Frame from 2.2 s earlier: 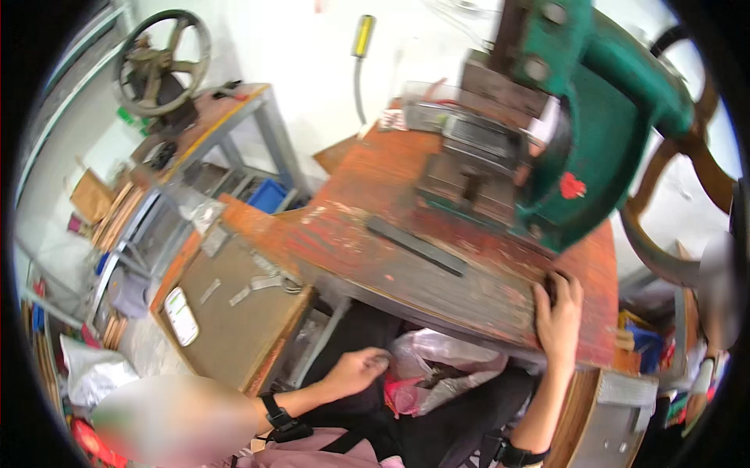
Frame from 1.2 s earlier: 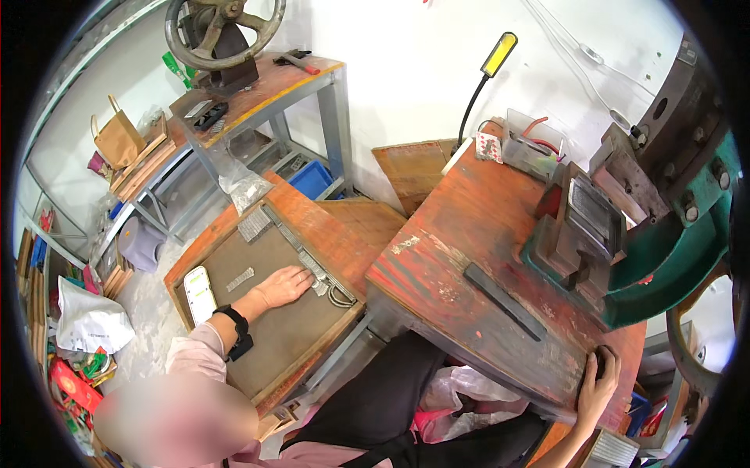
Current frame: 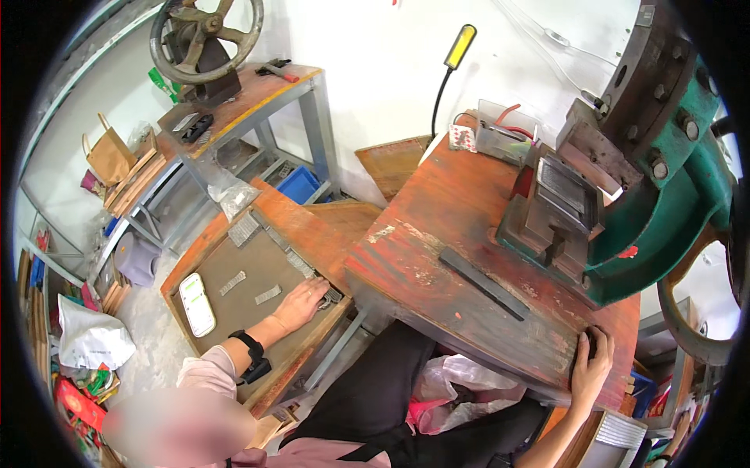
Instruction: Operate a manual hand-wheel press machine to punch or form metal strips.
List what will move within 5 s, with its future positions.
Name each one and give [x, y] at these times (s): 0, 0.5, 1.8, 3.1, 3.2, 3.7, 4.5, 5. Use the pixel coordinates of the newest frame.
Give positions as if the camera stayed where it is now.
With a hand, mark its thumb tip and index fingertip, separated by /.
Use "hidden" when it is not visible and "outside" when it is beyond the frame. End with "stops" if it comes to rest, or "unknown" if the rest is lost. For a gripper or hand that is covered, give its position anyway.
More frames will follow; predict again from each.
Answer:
bundle of metal link strips: [268, 295] [286, 306] [271, 323] stops
short silver link strip: [232, 283] [232, 283] [232, 283] [236, 281] [235, 282] [253, 287] [231, 267] [231, 267]
left hand: [319, 302]/[328, 286] [289, 315]/[285, 299] [273, 303]/[267, 289] [235, 286]/[229, 278] [235, 287]/[229, 278] [252, 295]/[251, 289] [290, 269]/[299, 253] [293, 272]/[302, 262]

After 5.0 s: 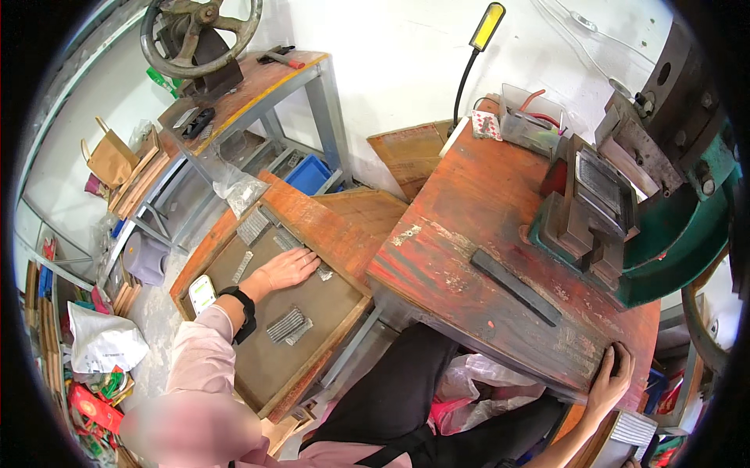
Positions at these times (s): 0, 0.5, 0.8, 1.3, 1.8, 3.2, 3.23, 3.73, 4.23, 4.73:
bundle of metal link strips: [287, 325] [287, 325] [287, 325] [287, 325] [288, 312] [585, 350] [584, 349] [579, 343] [578, 349] [575, 351]
left hand: [306, 269]/[316, 259] [310, 285]/[315, 272] [311, 281]/[313, 267] [280, 294]/[283, 285] [294, 331]/[279, 310] [552, 348]/[590, 310] [550, 349]/[587, 310] [559, 357]/[576, 312] [545, 349]/[580, 307] [536, 341]/[561, 303]
right hand: [613, 352]/[617, 345] [612, 350]/[616, 344] [610, 349]/[614, 343] [608, 349]/[612, 342] [609, 348]/[615, 341] [565, 359]/[604, 326] [565, 357]/[602, 324] [628, 335]/[604, 302] [552, 354]/[588, 312] [558, 357]/[583, 317]

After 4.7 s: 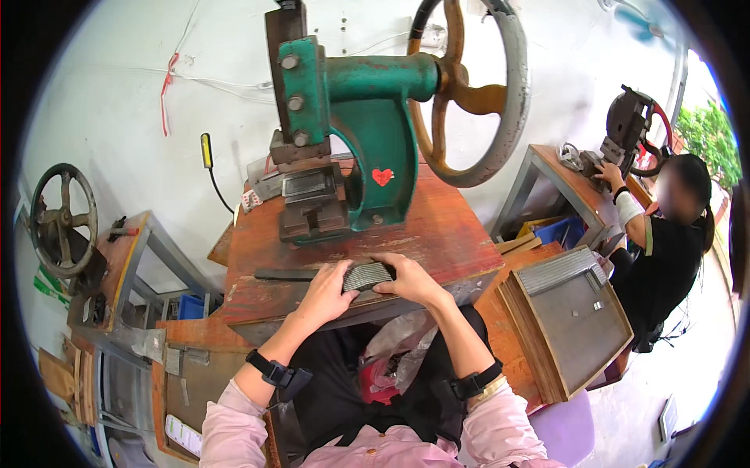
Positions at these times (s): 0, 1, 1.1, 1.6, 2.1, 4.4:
dark flat metal bar: [299, 275] [299, 275] [299, 275] [293, 242] [297, 194] [299, 195]
large press hand wheel: [462, 82] [462, 82] [462, 82] [462, 82] [462, 82] [490, 75]
bundle of metal link strips: [367, 276] [305, 177] stops
left hand: [356, 293]/[349, 261] [305, 197]/[276, 158] [294, 196]/[262, 165] [273, 263]/[272, 242] [290, 200]/[272, 186] [305, 189]/[296, 192]
right hand: [378, 289]/[374, 255] [322, 187]/[343, 158] [322, 186]/[349, 155] [374, 254]/[389, 231] [369, 271]/[378, 244] [543, 75]/[542, 81]

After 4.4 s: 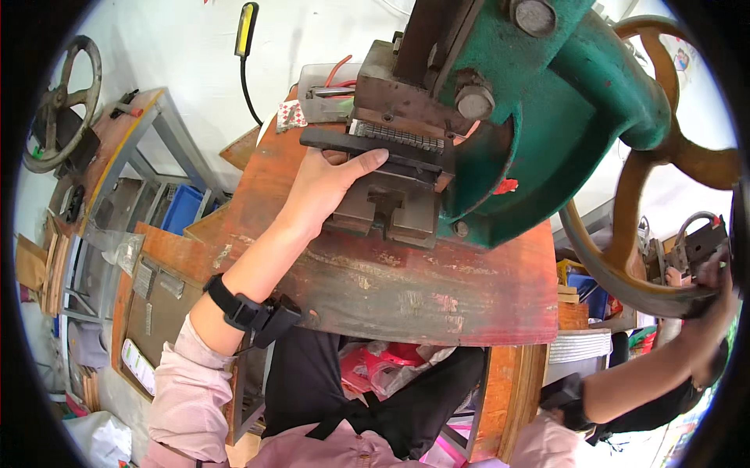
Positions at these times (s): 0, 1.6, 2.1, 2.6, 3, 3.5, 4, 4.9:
dark flat metal bar: [373, 149] [336, 252] stops
bundle of metal link strips: [396, 136] [409, 138] [405, 174] [339, 352] [357, 380] [382, 375] [363, 378] [390, 381]
left hand: [389, 152]/[369, 138] [397, 185]/[403, 147] [404, 196]/[401, 155] [323, 308]/[361, 320] [354, 355]/[374, 365] [380, 377]/[376, 377] [363, 367]/[367, 370] [379, 369]/[377, 372]

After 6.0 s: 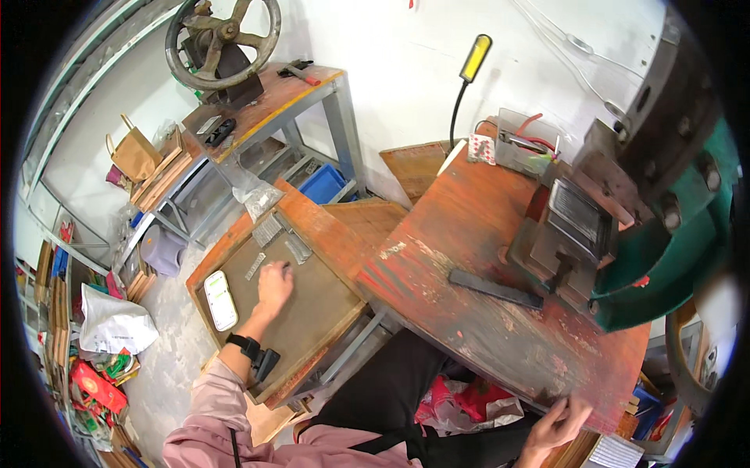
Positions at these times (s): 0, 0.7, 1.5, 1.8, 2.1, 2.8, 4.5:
bundle of metal link strips: [298, 248] [302, 243] [298, 280] [313, 303] [307, 308] [307, 308] [509, 337]
left hand: [289, 269]/[285, 263] [299, 249]/[296, 233] [297, 287]/[293, 279] [308, 304]/[300, 293] [281, 243]/[273, 231] [277, 250]/[275, 236] [474, 350]/[496, 320]
right hand: [563, 402]/[572, 392] [579, 359]/[584, 361] [579, 360]/[583, 365] [580, 360]/[583, 366] [581, 360]/[582, 370] [583, 372]/[586, 371] [542, 383]/[578, 360]

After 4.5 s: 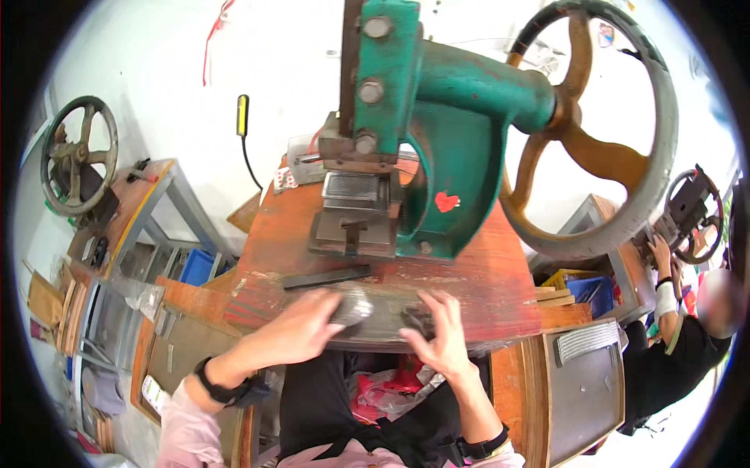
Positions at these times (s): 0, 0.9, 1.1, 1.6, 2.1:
dark flat metal bar: [326, 277] [326, 277] [326, 277] [322, 284] [337, 191]
bundle of metal link strips: [350, 308] [352, 231] [352, 180] stops
left hand: [323, 330]/[327, 300] [342, 246]/[307, 190] [342, 183]/[308, 136] [307, 295]/[305, 272] [328, 201]/[310, 184]
right hand: [405, 327]/[421, 293] [373, 251]/[406, 198] [368, 193]/[401, 158] [384, 242]/[411, 214] [420, 291]/[428, 277]

